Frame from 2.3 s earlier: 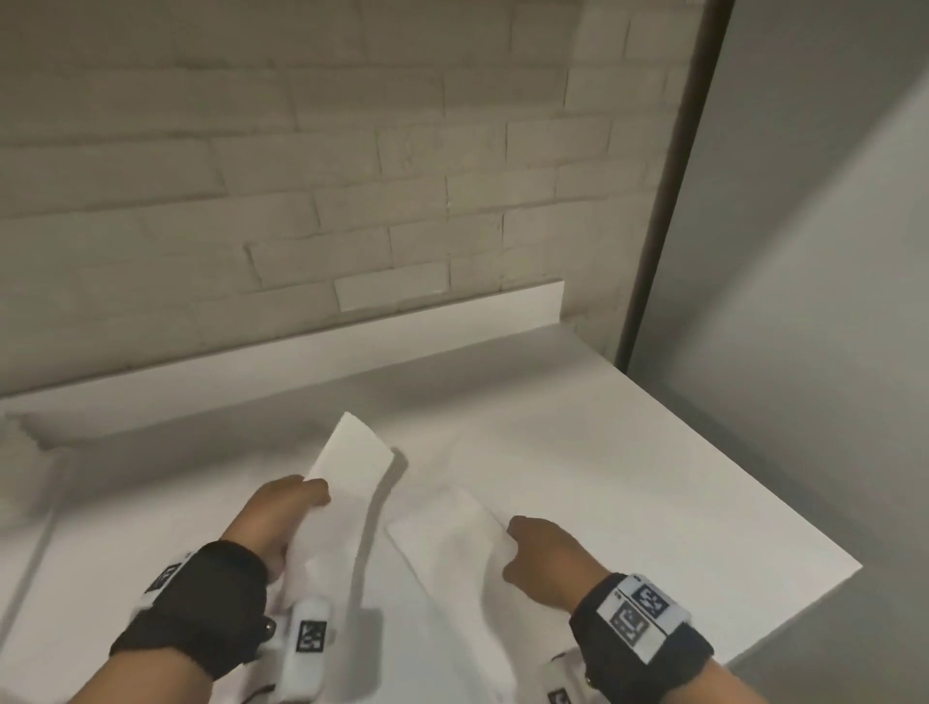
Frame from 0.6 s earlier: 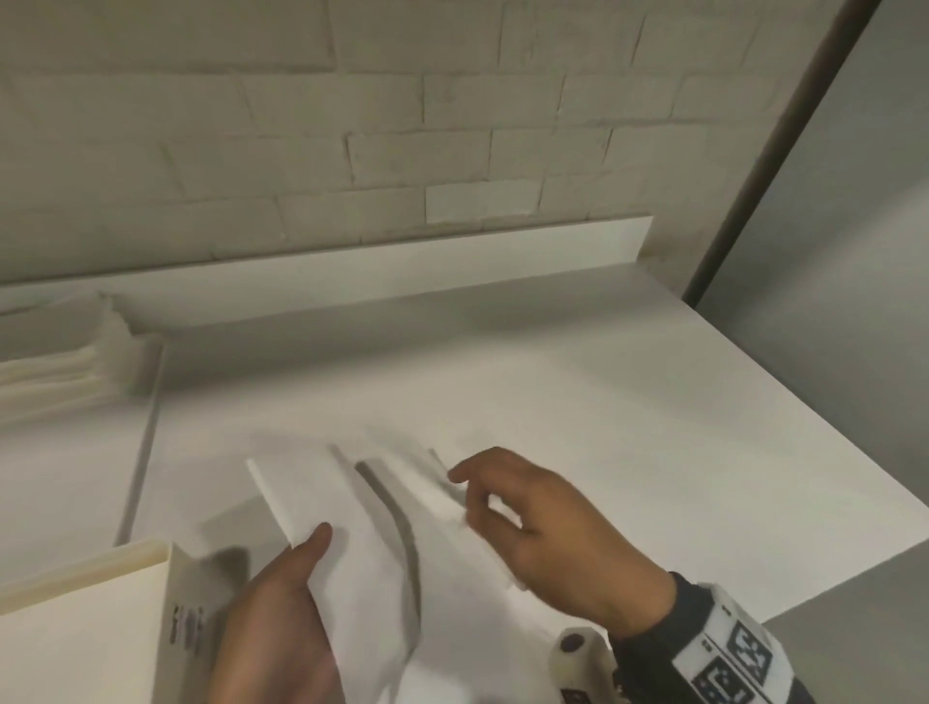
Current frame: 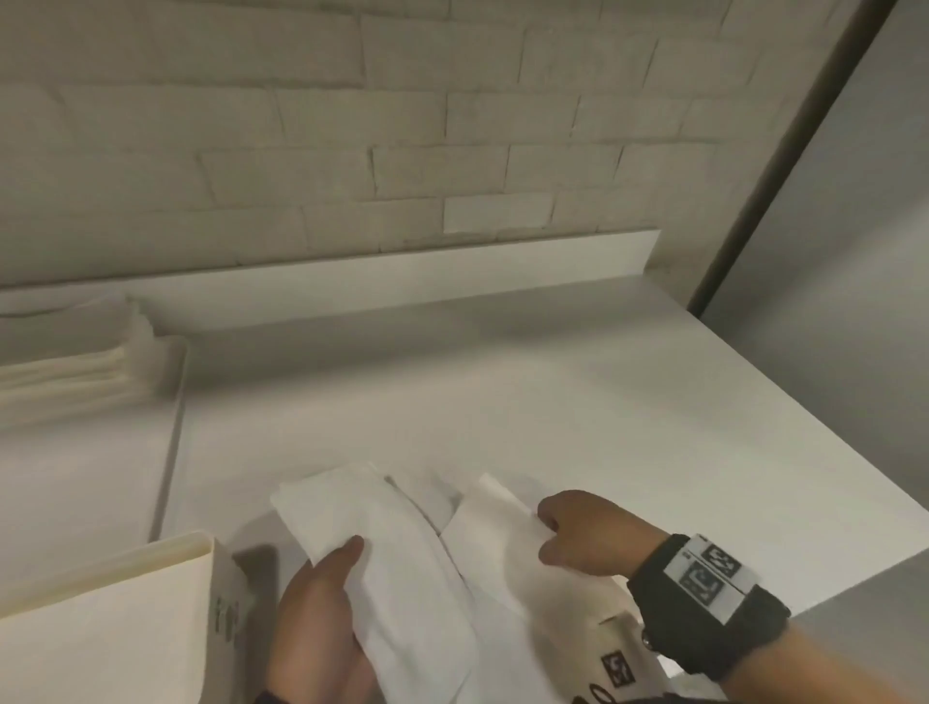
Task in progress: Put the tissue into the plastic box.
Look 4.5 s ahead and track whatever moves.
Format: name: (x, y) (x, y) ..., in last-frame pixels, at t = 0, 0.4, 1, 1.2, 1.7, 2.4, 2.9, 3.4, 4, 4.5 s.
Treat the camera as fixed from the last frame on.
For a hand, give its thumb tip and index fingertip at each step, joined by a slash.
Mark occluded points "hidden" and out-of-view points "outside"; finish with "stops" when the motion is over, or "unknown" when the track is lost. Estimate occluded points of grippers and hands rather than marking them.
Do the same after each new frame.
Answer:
bunch of white tissues: (436, 581) (403, 554) (445, 483) (468, 442) (436, 431) (86, 605) (28, 689) (74, 694) (51, 648) (51, 648)
left hand: (370, 537)/(391, 519) (338, 511)/(391, 494) (442, 468)/(457, 455) (498, 452)/(465, 412) (465, 432)/(455, 415) outside outside outside outside outside
right hand: (545, 551)/(552, 541) (426, 504)/(407, 475) (474, 485)/(468, 409) (492, 456)/(479, 407) (466, 484)/(460, 439) (201, 551)/(163, 551) (101, 617)/(84, 621) (146, 689)/(108, 688) outside (72, 366)/(71, 338)

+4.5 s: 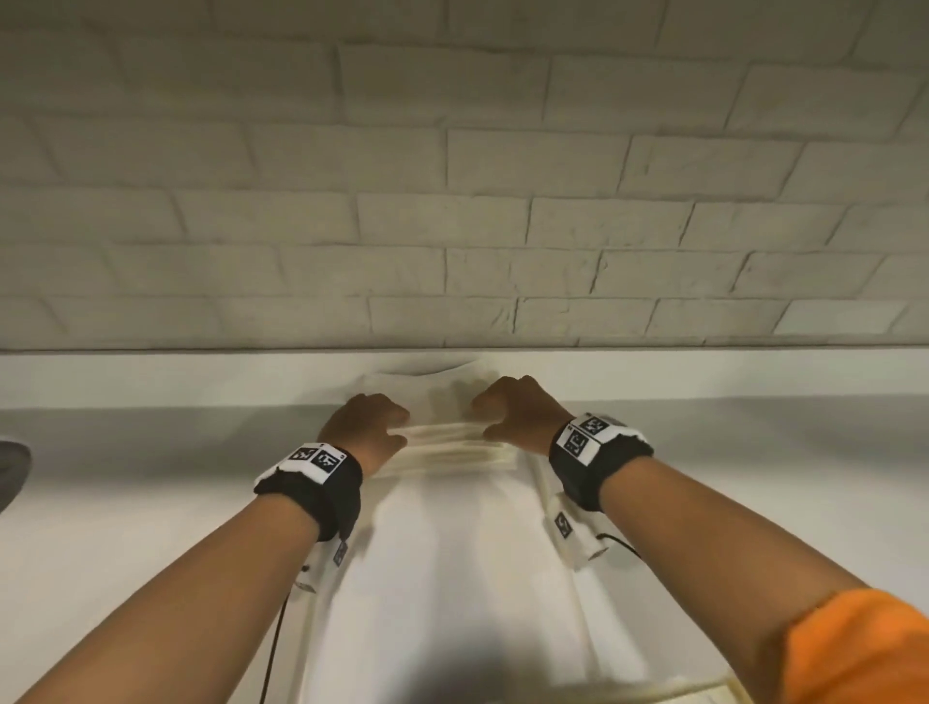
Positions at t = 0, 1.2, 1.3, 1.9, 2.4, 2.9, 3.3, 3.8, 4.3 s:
bunch of white tissues: (440, 399) (410, 372) (410, 385) (734, 442) outside outside outside outside outside
left hand: (404, 433)/(406, 410) (348, 333)/(401, 382) (369, 340)/(412, 381) (743, 446)/(738, 402) outside outside outside outside outside
right hand: (489, 435)/(476, 405) (462, 372)/(457, 367) (461, 392)/(456, 389) (865, 526)/(797, 437) outside outside outside outside outside

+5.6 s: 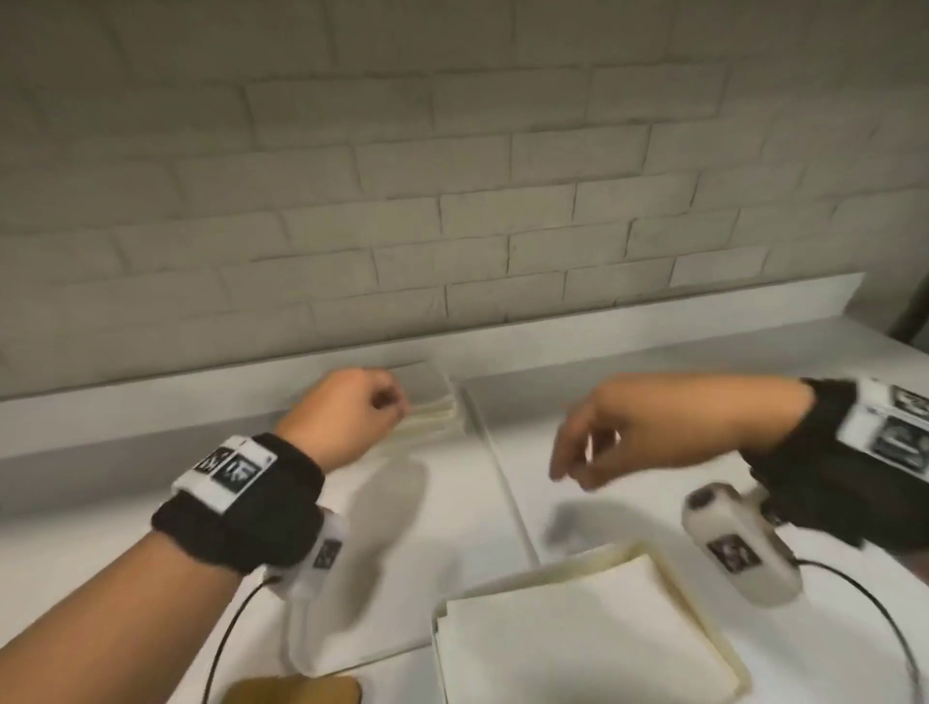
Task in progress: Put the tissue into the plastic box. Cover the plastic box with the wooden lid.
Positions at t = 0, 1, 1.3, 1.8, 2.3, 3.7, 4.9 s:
bunch of white tissues: hidden (394, 381) (420, 343) (873, 313) outside (569, 648) (579, 636)
left hand: (408, 411)/(405, 419) (365, 371)/(370, 381) (369, 347)/(360, 337) (768, 306)/(779, 255) (927, 534)/outside outside/(492, 694) unknown
right hand: (578, 489)/(554, 488) (408, 384)/(412, 383) (461, 319)/(459, 301) outside outside (673, 604)/(630, 590) outside

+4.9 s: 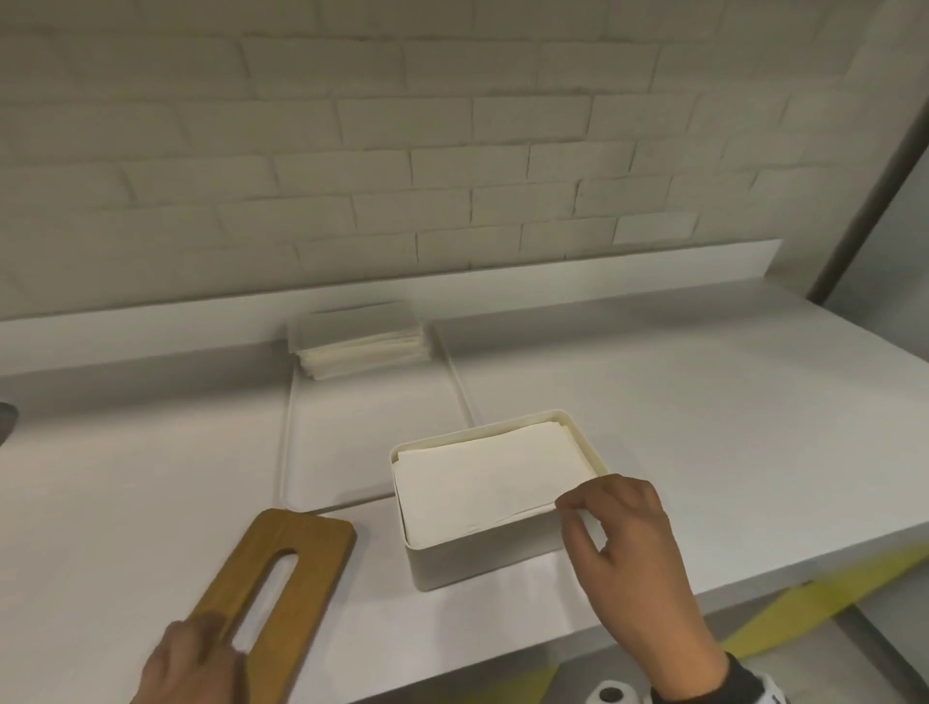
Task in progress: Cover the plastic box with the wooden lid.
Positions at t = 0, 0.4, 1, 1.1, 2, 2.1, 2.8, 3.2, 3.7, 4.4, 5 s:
slotted wooden lid: hidden (345, 462) (501, 460) (501, 462) (499, 461) (497, 463) (500, 461) (499, 464) (497, 469) stops
right hand: (576, 516)/(552, 512) (531, 524)/(539, 424) (553, 475)/(540, 430) (554, 472)/(536, 437) (516, 480)/(528, 492) (509, 479)/(524, 494) (503, 453)/(531, 499) (507, 458)/(544, 495) (513, 465)/(535, 488) (523, 459)/(525, 483) (519, 457)/(525, 484)

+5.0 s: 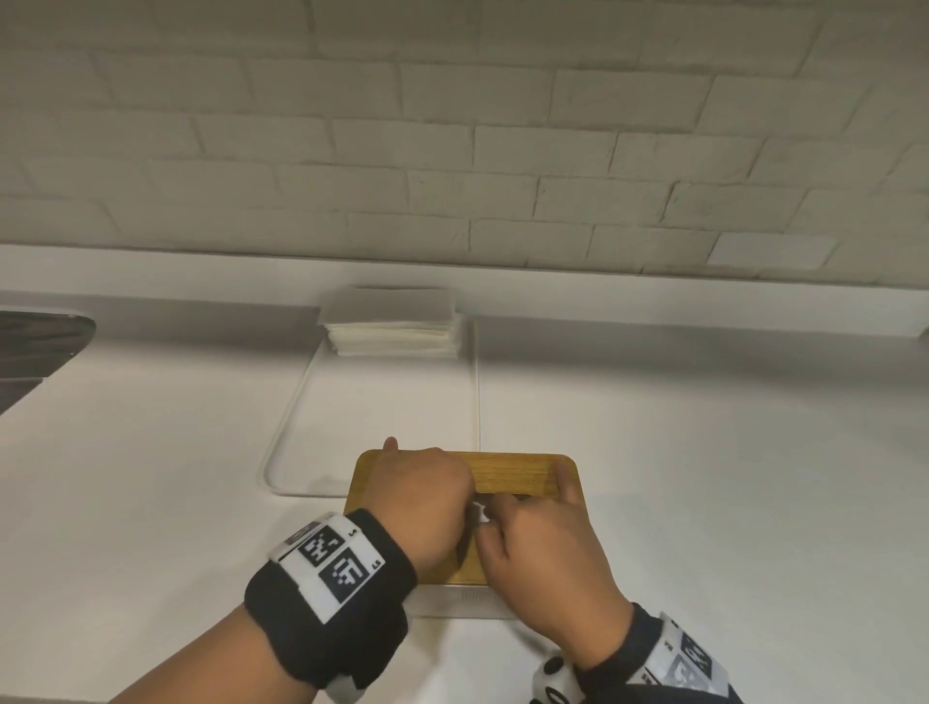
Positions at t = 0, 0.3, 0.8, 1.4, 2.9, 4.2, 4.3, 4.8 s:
bunch of white tissues: (480, 512) (480, 516) (485, 519) (483, 511) (455, 506) (465, 499) (465, 502) (408, 507)
slotted wooden lid: (467, 515) (472, 514) (473, 514) (467, 516) (467, 516) (467, 516) (467, 516) (411, 527)
white plastic box: (462, 598) (462, 598) (462, 598) (462, 598) (462, 598) (462, 598) (462, 598) (393, 622)
left hand: (456, 503)/(448, 518) (450, 503)/(447, 523) (450, 500)/(447, 519) (472, 514)/(457, 514) (396, 484)/(399, 483) (407, 458)/(395, 489) (405, 460)/(391, 492) (302, 484)/(303, 453)
right hand: (487, 509)/(492, 538) (485, 510)/(483, 526) (489, 513)/(482, 520) (486, 509)/(487, 509) (521, 511)/(519, 490) (555, 477)/(541, 481) (549, 474)/(548, 489) (518, 488)/(486, 482)

